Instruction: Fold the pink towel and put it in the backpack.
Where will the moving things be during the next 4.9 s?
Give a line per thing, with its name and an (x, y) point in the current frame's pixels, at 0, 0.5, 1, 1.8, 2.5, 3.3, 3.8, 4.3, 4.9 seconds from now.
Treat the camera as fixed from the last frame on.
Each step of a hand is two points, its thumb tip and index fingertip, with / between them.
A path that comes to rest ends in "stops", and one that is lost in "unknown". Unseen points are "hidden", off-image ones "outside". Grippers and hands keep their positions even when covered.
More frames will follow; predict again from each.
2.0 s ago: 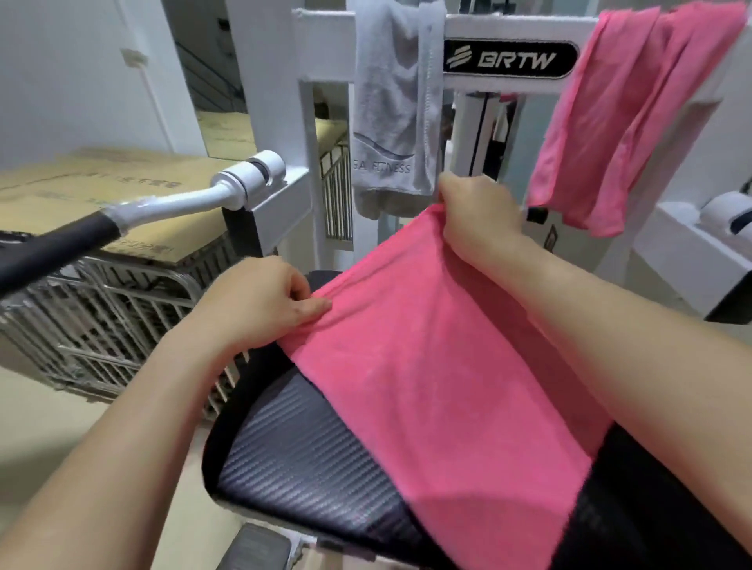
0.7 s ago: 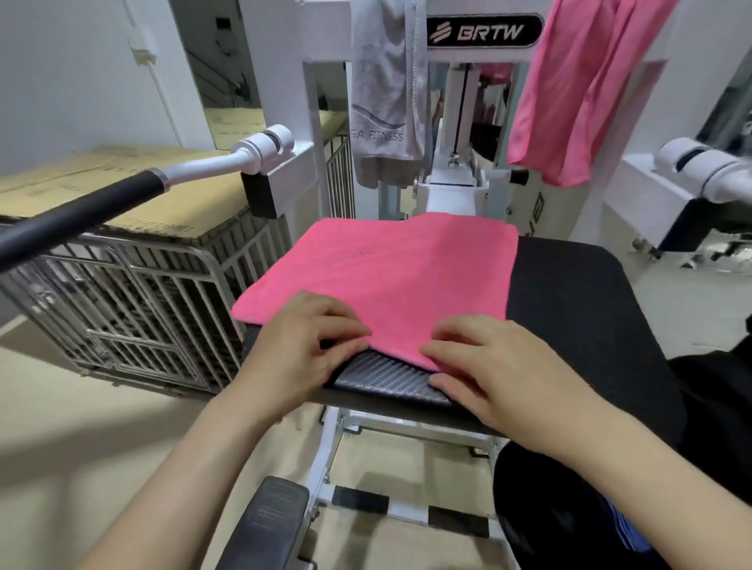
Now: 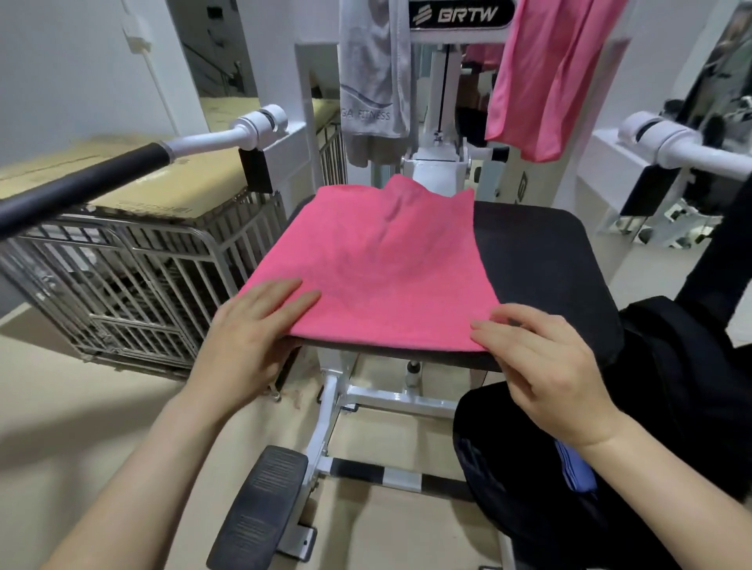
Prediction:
pink towel: (382, 268) (355, 281) (389, 247) (382, 245) (304, 224) (278, 276) (293, 243) (308, 252) (321, 252)
left hand: (292, 342)/(313, 294) (243, 291)/(252, 282) (310, 187)/(314, 189) (304, 197)/(300, 183) (261, 311)/(280, 261) (243, 318)/(261, 324) (259, 249)/(276, 251) (296, 210)/(271, 188) (281, 203)/(284, 197)
right hand: (507, 343)/(482, 329) (505, 273)/(483, 270) (509, 207)/(497, 205) (463, 237)/(460, 202) (272, 326)/(275, 253) (314, 360)/(302, 331) (325, 237)/(293, 222) (332, 205)/(336, 197) (347, 217)/(333, 200)

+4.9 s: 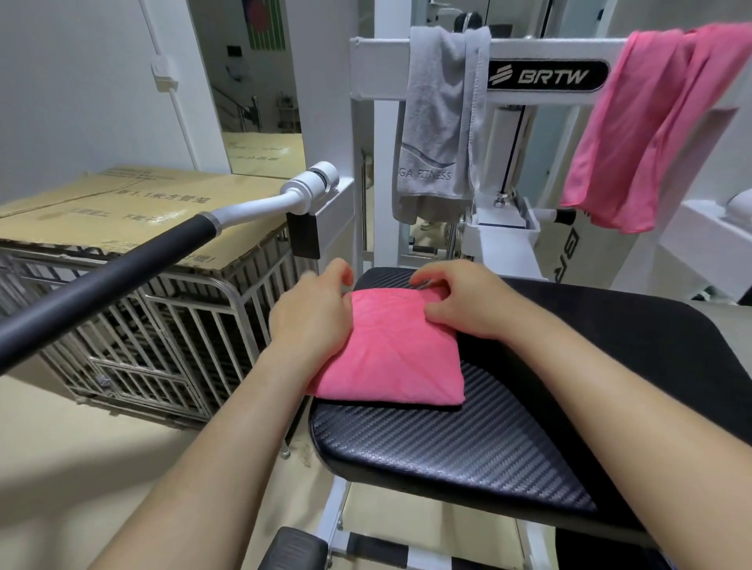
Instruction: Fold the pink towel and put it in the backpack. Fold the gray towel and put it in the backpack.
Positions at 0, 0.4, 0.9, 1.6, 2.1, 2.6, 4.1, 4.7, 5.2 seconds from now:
pink towel: (394, 349) (382, 349) (409, 357) hidden outside outside hidden hidden hidden
gray towel: (442, 123) (442, 123) (442, 123) (442, 123) (442, 123) (442, 123) (442, 123) (442, 123) (425, 125)
black backpack: (611, 552) (611, 552) (611, 552) (611, 552) (611, 552) outside outside stops
left hand: (347, 288)/(348, 279) (435, 414)/(419, 340) (373, 338)/(377, 327) outside outside outside (568, 426)/(645, 436) (485, 193)/(488, 178) (475, 173)/(477, 149)
right hand: (427, 308)/(407, 283) (380, 337)/(355, 317) (423, 387)/(417, 350) outside outside outside (725, 450)/(688, 394) (488, 170)/(502, 131) (467, 129)/(465, 113)

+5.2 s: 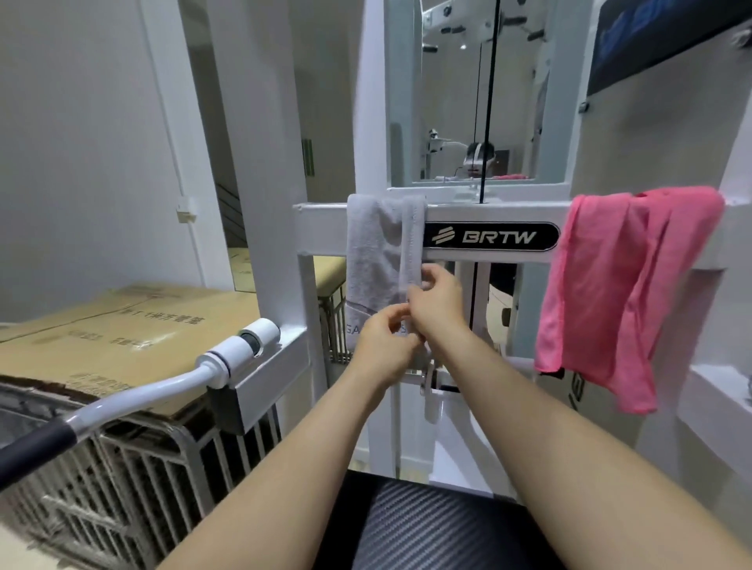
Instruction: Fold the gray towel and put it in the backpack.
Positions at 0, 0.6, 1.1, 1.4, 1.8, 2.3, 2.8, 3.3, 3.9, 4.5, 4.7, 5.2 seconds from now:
gray towel: (383, 270) (421, 433) outside outside outside outside outside outside outside outside outside outside
left hand: (418, 340)/(422, 310) (304, 557)/outside unknown
right hand: (410, 289)/(407, 272) outside unknown

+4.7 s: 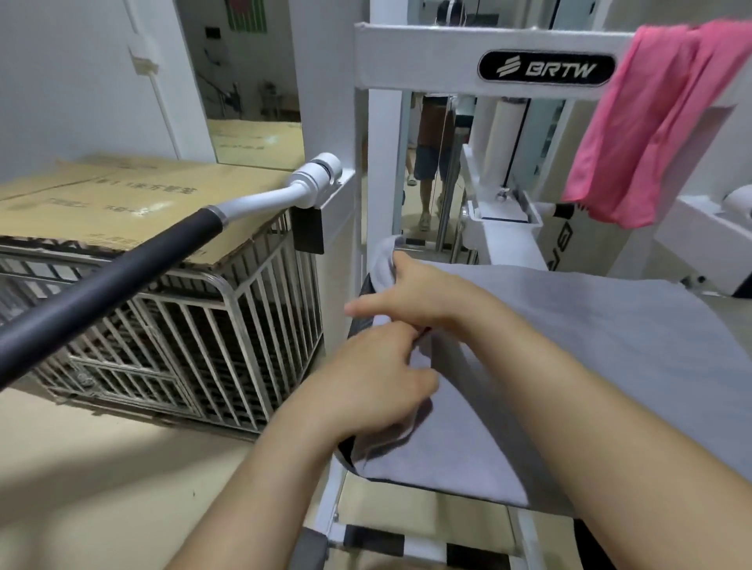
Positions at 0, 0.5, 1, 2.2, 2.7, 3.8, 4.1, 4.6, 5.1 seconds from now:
gray towel: (552, 370) (570, 364) (598, 394) (634, 415) (547, 409) (486, 369) (535, 387) (585, 386) (561, 386)
left hand: (420, 363)/(440, 341) (683, 415)/(694, 378) (523, 323)/(519, 301) (387, 445)/(409, 443) (430, 312)/(429, 295) (566, 407)/(566, 397) (747, 479)/outside outside (735, 558)/outside
right hand: (352, 299)/(389, 267) (578, 272)/(576, 282) (654, 315)/(642, 271) (535, 483)/(534, 482) (571, 344)/(566, 322) (524, 272)/(509, 244) (617, 286)/(596, 248) (682, 290)/(645, 259) (689, 307)/(658, 280)

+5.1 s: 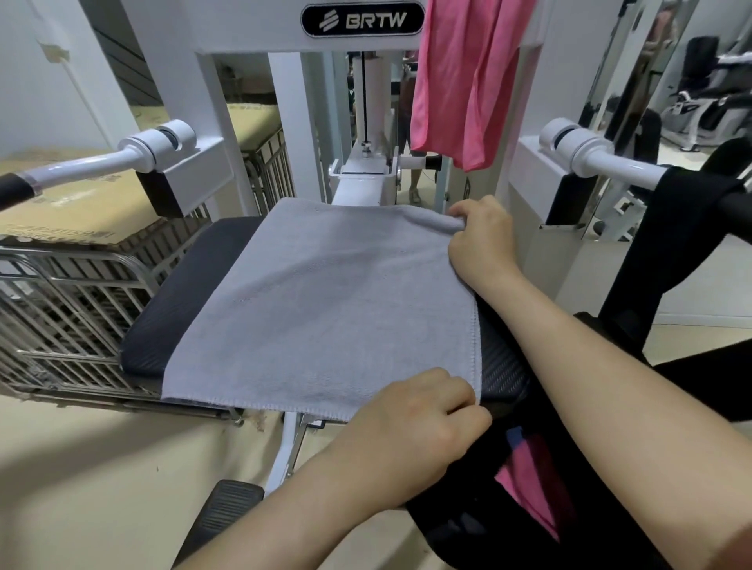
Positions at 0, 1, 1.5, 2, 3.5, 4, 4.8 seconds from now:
gray towel: (341, 306) (331, 302) (247, 173) (293, 304) (242, 304) (245, 311) (257, 312)
left hand: (440, 422)/(459, 423) (381, 406)/(404, 400) (25, 79)/(24, 90) (92, 232)/(116, 225) (103, 354)/(103, 329) (100, 397)/(104, 384) (134, 338)/(130, 333)
right hand: (472, 231)/(455, 211) (464, 239)/(464, 229) outside (325, 169)/(332, 174) (384, 277)/(355, 277) (401, 323)/(378, 322) (346, 261)/(354, 241)

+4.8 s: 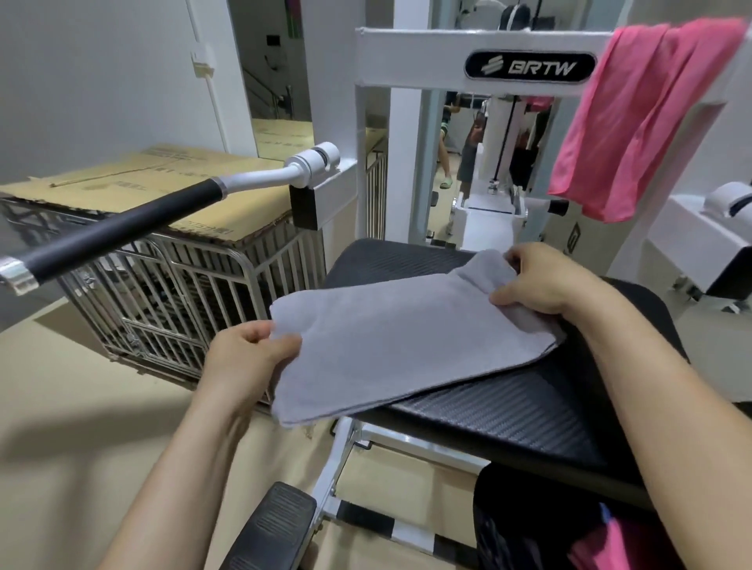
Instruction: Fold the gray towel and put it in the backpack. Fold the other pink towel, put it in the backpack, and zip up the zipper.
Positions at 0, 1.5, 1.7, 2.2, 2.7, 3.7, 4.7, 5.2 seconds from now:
gray towel: (405, 338) (385, 286) (378, 295) (369, 289) (370, 271) outside (615, 568) outside
black backpack: (593, 517) (593, 517) (593, 517) (593, 517) (593, 517) (593, 517) (660, 533) (700, 526)
left hand: (297, 344)/(293, 338) (369, 265)/(348, 243) (345, 287)/(358, 243) (365, 286)/(361, 261) (343, 291)/(359, 283) outside outside/(560, 519) outside
right hand: (495, 301)/(502, 282) (415, 241)/(413, 243) (404, 250)/(408, 252) (363, 294)/(370, 266) (425, 317)/(407, 290) outside outside outside

